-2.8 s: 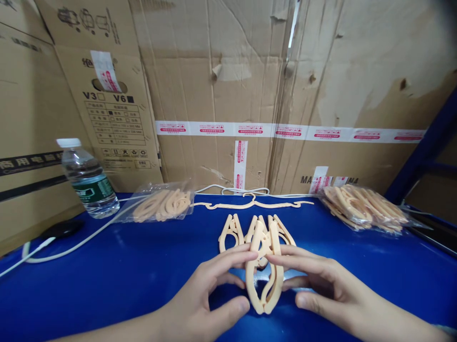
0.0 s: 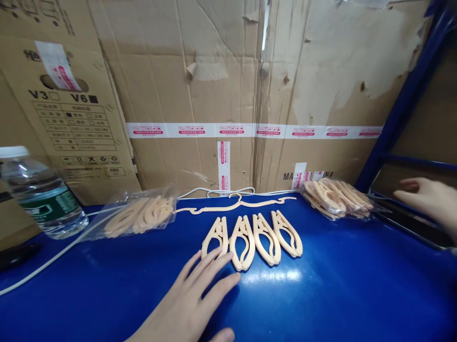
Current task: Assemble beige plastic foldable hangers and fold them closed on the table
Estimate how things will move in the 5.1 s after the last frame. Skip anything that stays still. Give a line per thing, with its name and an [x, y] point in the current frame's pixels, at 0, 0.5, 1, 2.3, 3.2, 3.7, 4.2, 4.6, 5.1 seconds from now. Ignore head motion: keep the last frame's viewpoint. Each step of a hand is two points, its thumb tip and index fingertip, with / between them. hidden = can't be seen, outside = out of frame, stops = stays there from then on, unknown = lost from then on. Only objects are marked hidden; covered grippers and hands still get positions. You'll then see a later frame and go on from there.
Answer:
left hand: [226, 324]/[239, 280] [224, 326]/[242, 281] [226, 327]/[242, 279] [234, 310]/[239, 257] [231, 304]/[238, 256] [227, 301]/[238, 257] [226, 305]/[240, 261] [224, 307]/[237, 264] [217, 304]/[229, 257]
right hand: [395, 188]/[396, 190] [389, 211]/[402, 210] [402, 184]/[413, 181] [272, 292]/[250, 241] [288, 228]/[277, 230] [299, 217]/[290, 224] [304, 205]/[297, 215] [304, 204]/[296, 210] [304, 199]/[298, 201]

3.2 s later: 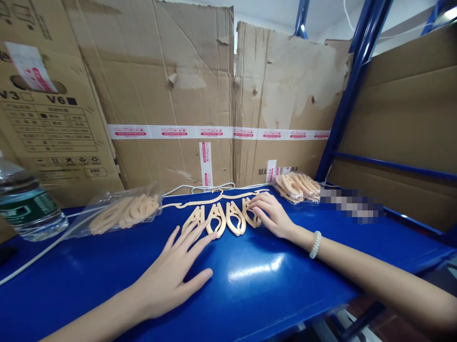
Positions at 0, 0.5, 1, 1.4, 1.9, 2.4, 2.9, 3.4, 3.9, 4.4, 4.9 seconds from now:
beige plastic foldable hanger: [222, 197] [222, 197] [222, 197] [222, 197] [222, 197] [221, 197] [222, 193] [238, 166] [215, 208] stops
left hand: [210, 267]/[217, 234] [208, 266]/[216, 234] [207, 269]/[218, 237] [206, 271]/[216, 240] [200, 268]/[209, 234] [194, 269]/[215, 243] [191, 266]/[210, 245] [184, 233]/[187, 216] [190, 235]/[194, 216] [189, 234]/[193, 235] [190, 237]/[195, 236]
right hand: [254, 208]/[247, 212] [262, 200]/[257, 207] [268, 192]/[263, 200] [267, 191]/[263, 196] [268, 187]/[265, 190] [244, 195]/[244, 197] [247, 192]/[251, 193] [264, 186]/[266, 185] [255, 217]/[247, 213] [264, 212]/[246, 206] [258, 212]/[250, 197]

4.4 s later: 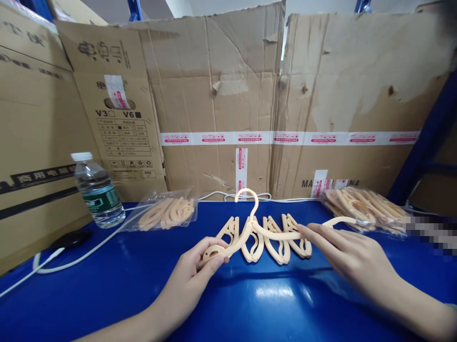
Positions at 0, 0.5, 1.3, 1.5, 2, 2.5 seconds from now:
beige plastic foldable hanger: [251, 223] [254, 227] [262, 288] [261, 290] [266, 274] [277, 269]
left hand: [227, 252]/[229, 252] [228, 257]/[232, 254] [244, 269]/[232, 235] [244, 273]/[227, 245] [253, 305]/[258, 260] [248, 326]/[258, 260]
right hand: [325, 242]/[297, 229] [313, 239]/[303, 217] [290, 290]/[286, 289] [293, 313]/[268, 281] [294, 312]/[268, 264] [303, 290]/[277, 261]

